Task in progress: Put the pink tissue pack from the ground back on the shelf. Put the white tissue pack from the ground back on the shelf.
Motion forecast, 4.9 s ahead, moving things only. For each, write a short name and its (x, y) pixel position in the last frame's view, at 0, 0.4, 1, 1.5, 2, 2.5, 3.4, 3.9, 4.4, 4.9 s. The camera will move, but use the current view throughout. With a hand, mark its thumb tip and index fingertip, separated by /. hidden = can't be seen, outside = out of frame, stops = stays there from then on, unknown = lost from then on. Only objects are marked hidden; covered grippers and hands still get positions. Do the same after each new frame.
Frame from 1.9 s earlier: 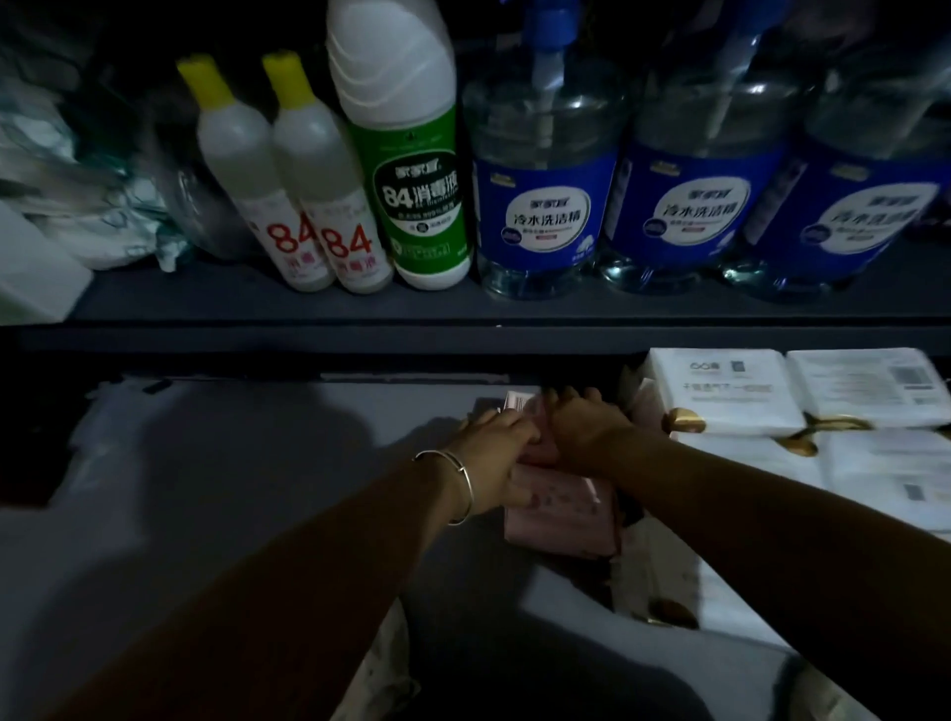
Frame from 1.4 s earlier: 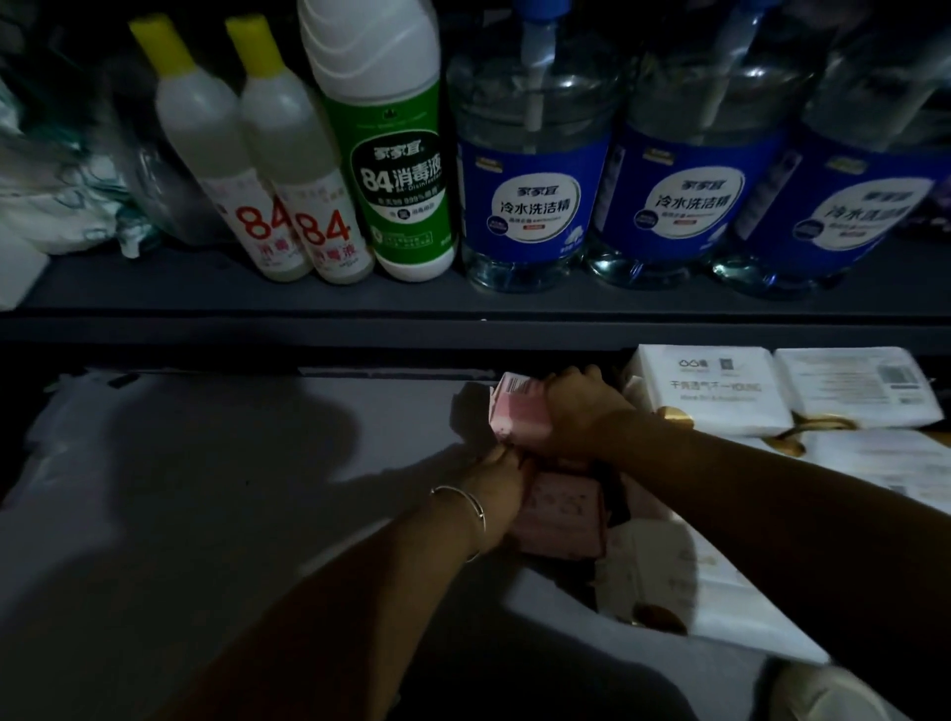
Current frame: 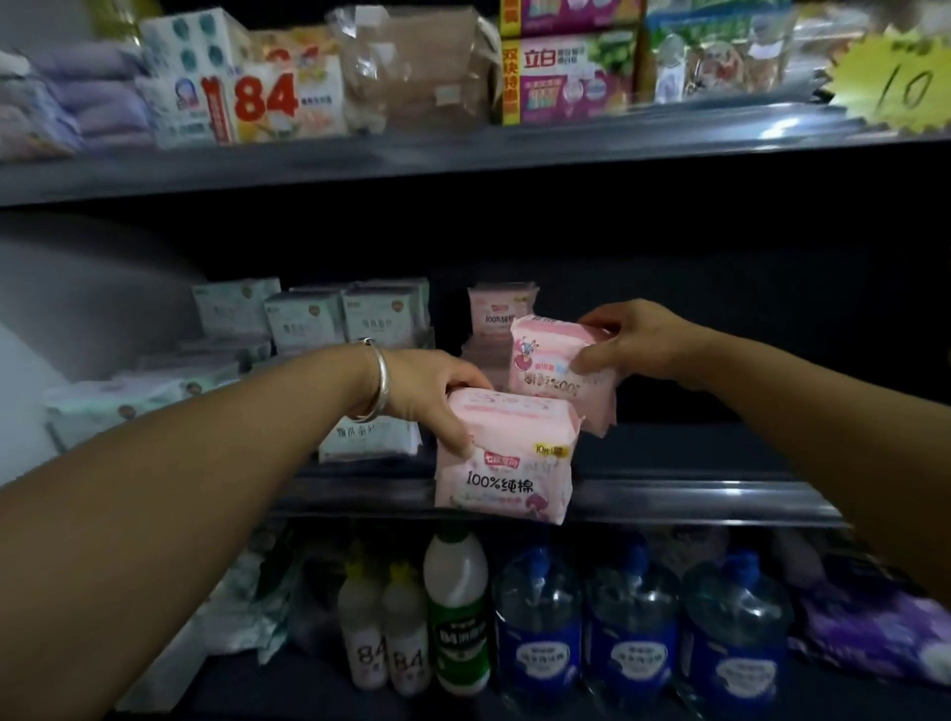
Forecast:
pink tissue pack: (507, 456) (509, 410) (497, 417) stops
pink tissue pack: (562, 373) (582, 343) (573, 339) (564, 327) (516, 292) (509, 307) (496, 322) stops
left hand: (472, 455)/(497, 407) (485, 411)/(500, 371) (476, 418)/(481, 379) (488, 399)/(484, 352) (523, 310)/(511, 291) (500, 323)/(494, 259) (458, 356)/(454, 361) (461, 358)/(455, 366) (495, 349)/(492, 342) (650, 646)/(626, 575)
right hand: (570, 368)/(574, 332) (586, 337)/(592, 308) (574, 329)/(581, 301) (566, 318)/(576, 288) (525, 306)/(538, 290) (520, 315)/(528, 280) (496, 331)/(504, 312) (497, 333)/(507, 317) (566, 362)/(560, 348) (732, 651)/(695, 574)

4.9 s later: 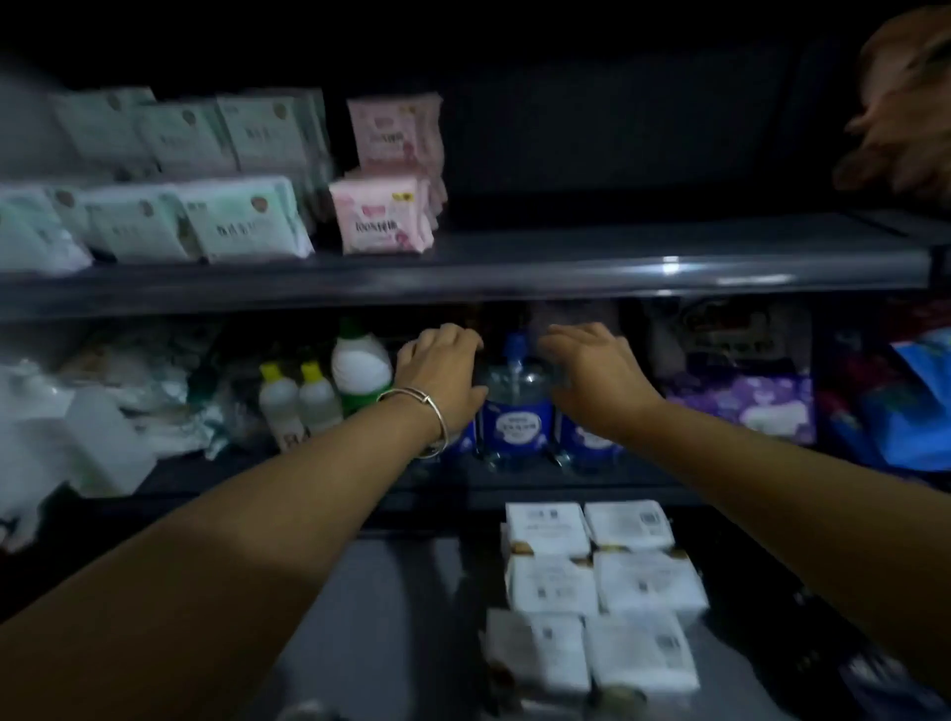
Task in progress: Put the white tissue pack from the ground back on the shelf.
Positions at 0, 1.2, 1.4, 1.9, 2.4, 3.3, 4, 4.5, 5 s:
white tissue pack: (535, 651) (563, 676) (563, 677) (555, 665) (557, 434) (527, 154) (511, 165) (511, 161) (506, 134)
white tissue pack: (640, 654) (646, 688) (662, 676) (683, 636) (730, 377) (638, 135) (595, 150) (584, 158) (585, 126)
left hand: (488, 381)/(478, 336) (558, 709)/(555, 606) (546, 709)/(552, 610) (544, 674)/(548, 597) (543, 421)/(547, 379) (520, 179)/(524, 158) (510, 191)/(522, 141) (514, 158)/(517, 131) (546, 125)/(548, 134)
right hand: (551, 379)/(534, 330) (631, 687)/(613, 615) (635, 688)/(638, 602) (645, 609)/(652, 560) (668, 361)/(675, 324) (610, 161)/(618, 134) (578, 166)/(582, 144) (569, 168)/(574, 143) (587, 109)/(608, 94)

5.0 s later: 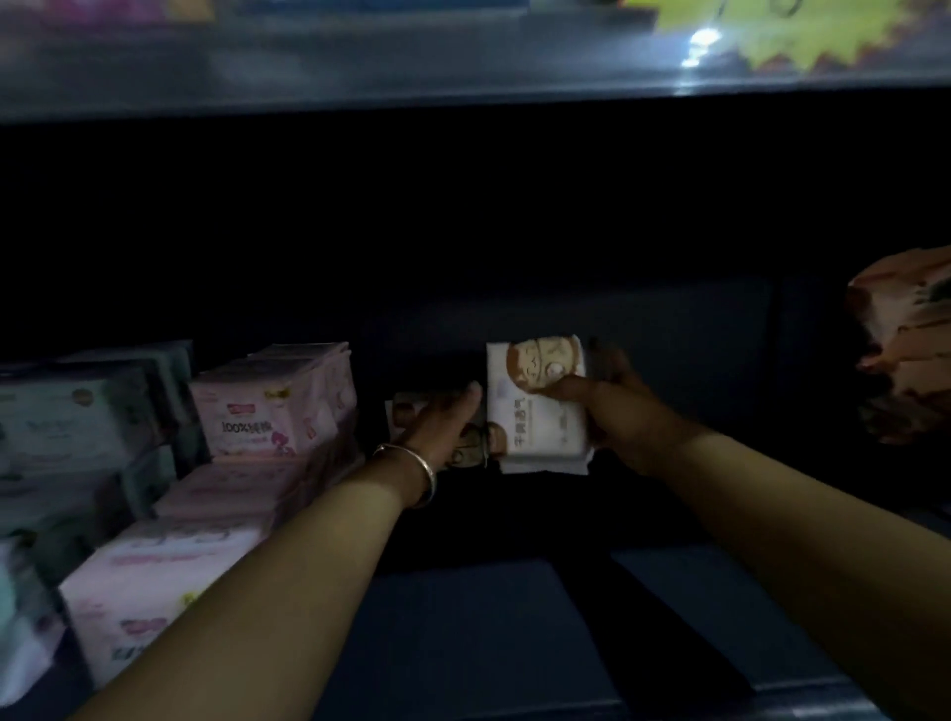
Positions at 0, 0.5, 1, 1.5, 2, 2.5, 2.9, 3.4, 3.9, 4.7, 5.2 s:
white tissue pack: (538, 404) (535, 465) (542, 439) (525, 425) (539, 428) stops
white tissue pack: outside outside outside outside outside outside outside outside outside outside (501, 526)
white tissue pack: outside outside outside outside outside outside outside outside outside outside (762, 560)
left hand: (483, 391)/(489, 395) (521, 484)/(512, 395) (475, 452)/(454, 416) (458, 455)/(457, 433) (464, 494)/(463, 464) outside outside outside outside outside/(427, 693) (526, 454)/(479, 341)
right hand: (539, 381)/(566, 351) (536, 481)/(515, 377) (550, 428)/(548, 394) (549, 422)/(540, 384) (555, 481)/(542, 454) outside outside outside outside outside/(746, 710) (703, 553)/(692, 454)

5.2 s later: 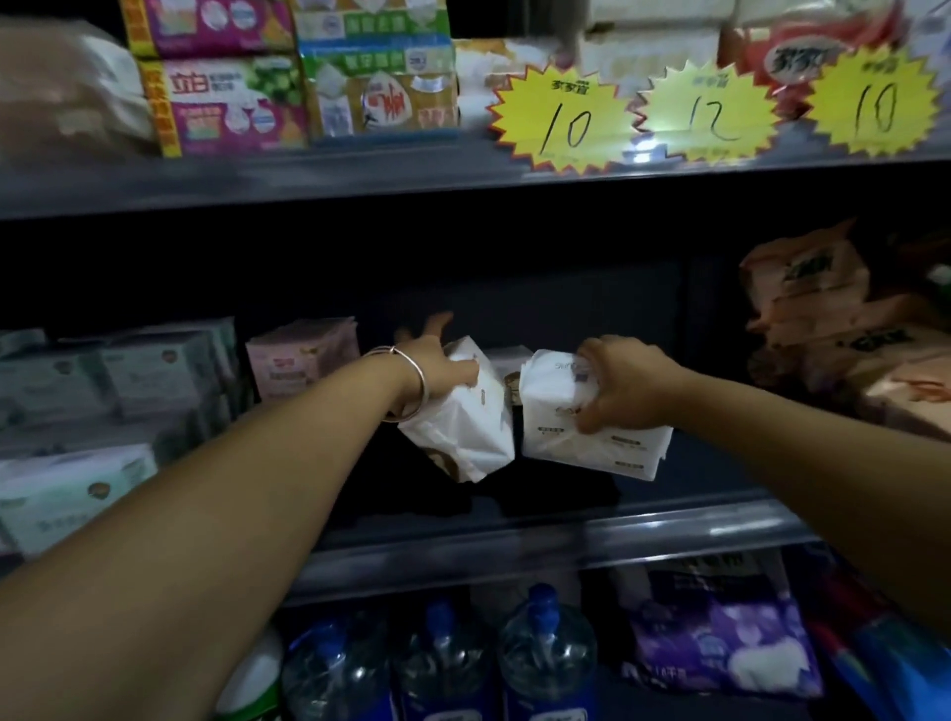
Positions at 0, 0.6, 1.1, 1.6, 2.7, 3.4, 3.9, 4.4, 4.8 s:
white tissue pack: (461, 415) (469, 409) (471, 427) (452, 417) (429, 405) (440, 406) stops
white tissue pack: (591, 415) (567, 393) (561, 392) (565, 400) (508, 380) (518, 403) (526, 368) (521, 397) (513, 405)
left hand: (476, 374)/(448, 309) (415, 416)/(468, 363) (476, 399)/(454, 394) (472, 420)/(469, 373) (464, 335)/(464, 365) (485, 400)/(495, 350) (508, 357)/(505, 341) (513, 403)/(513, 341) (473, 384)/(476, 362)
right hand: (571, 421)/(573, 371) (549, 396)/(553, 361) (540, 394)/(549, 345) (544, 400)/(554, 361) (503, 391)/(501, 341) (522, 395)/(520, 338) (527, 361)/(537, 352) (526, 400)/(517, 330) (517, 402)/(511, 360)

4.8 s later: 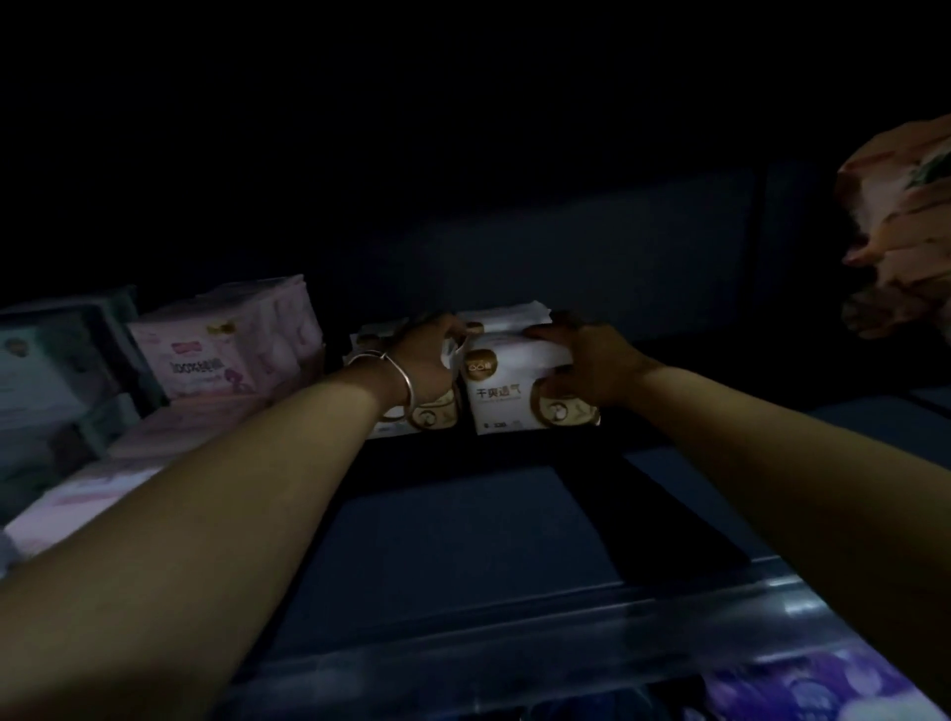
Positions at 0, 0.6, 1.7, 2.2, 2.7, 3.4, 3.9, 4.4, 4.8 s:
white tissue pack: (413, 398) (409, 390) (402, 348) stops
white tissue pack: (528, 382) (511, 374) (499, 357) stops
white tissue pack: hidden hidden outside outside outside outside outside (375, 434) (390, 422)
white tissue pack: hidden hidden outside outside outside outside (778, 714) (595, 382) (545, 382)
left hand: (471, 362)/(474, 328) (439, 380)/(454, 321) outside outside outside outside outside/(368, 569) (395, 466)/(388, 399) (390, 428)/(411, 355)
right hand: (535, 383)/(523, 323) (517, 375)/(506, 316) outside outside outside outside (726, 603)/(682, 451) (596, 380)/(592, 336) (547, 379)/(543, 329)

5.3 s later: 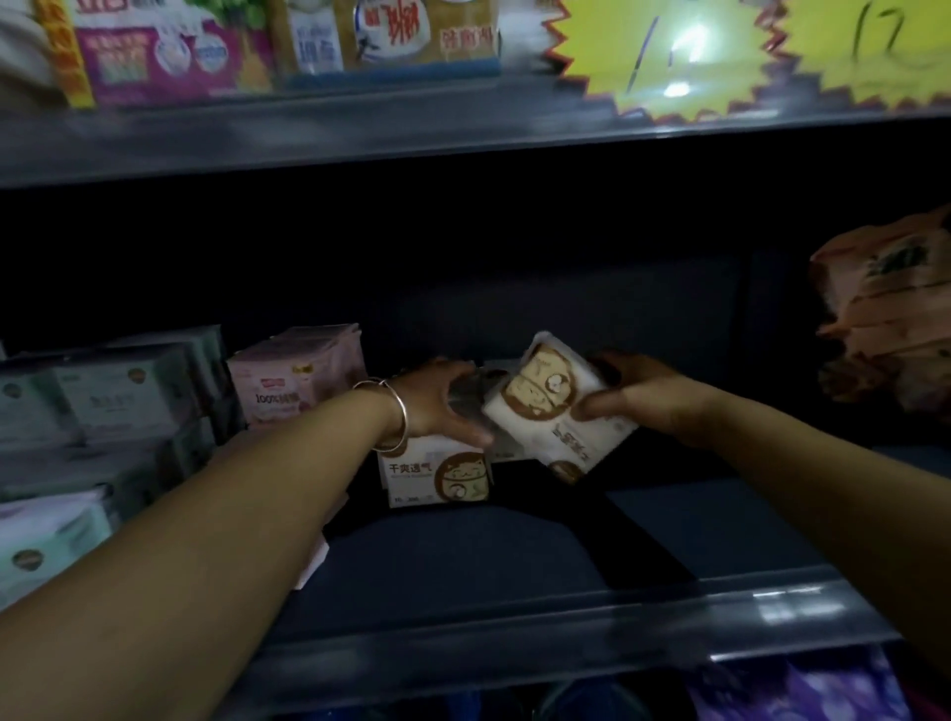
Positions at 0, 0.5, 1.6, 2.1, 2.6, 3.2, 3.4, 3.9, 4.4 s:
white tissue pack: (560, 406) (554, 411) (548, 448) (535, 439) (538, 407) stops
left hand: (496, 445)/(479, 372) (553, 425)/(549, 346) (516, 457)/(518, 377) (517, 475)/(514, 426) outside outside outside outside outside
right hand: (568, 412)/(565, 376) (591, 414)/(616, 331) (571, 456)/(557, 398) (570, 469)/(561, 416) outside outside outside outside outside

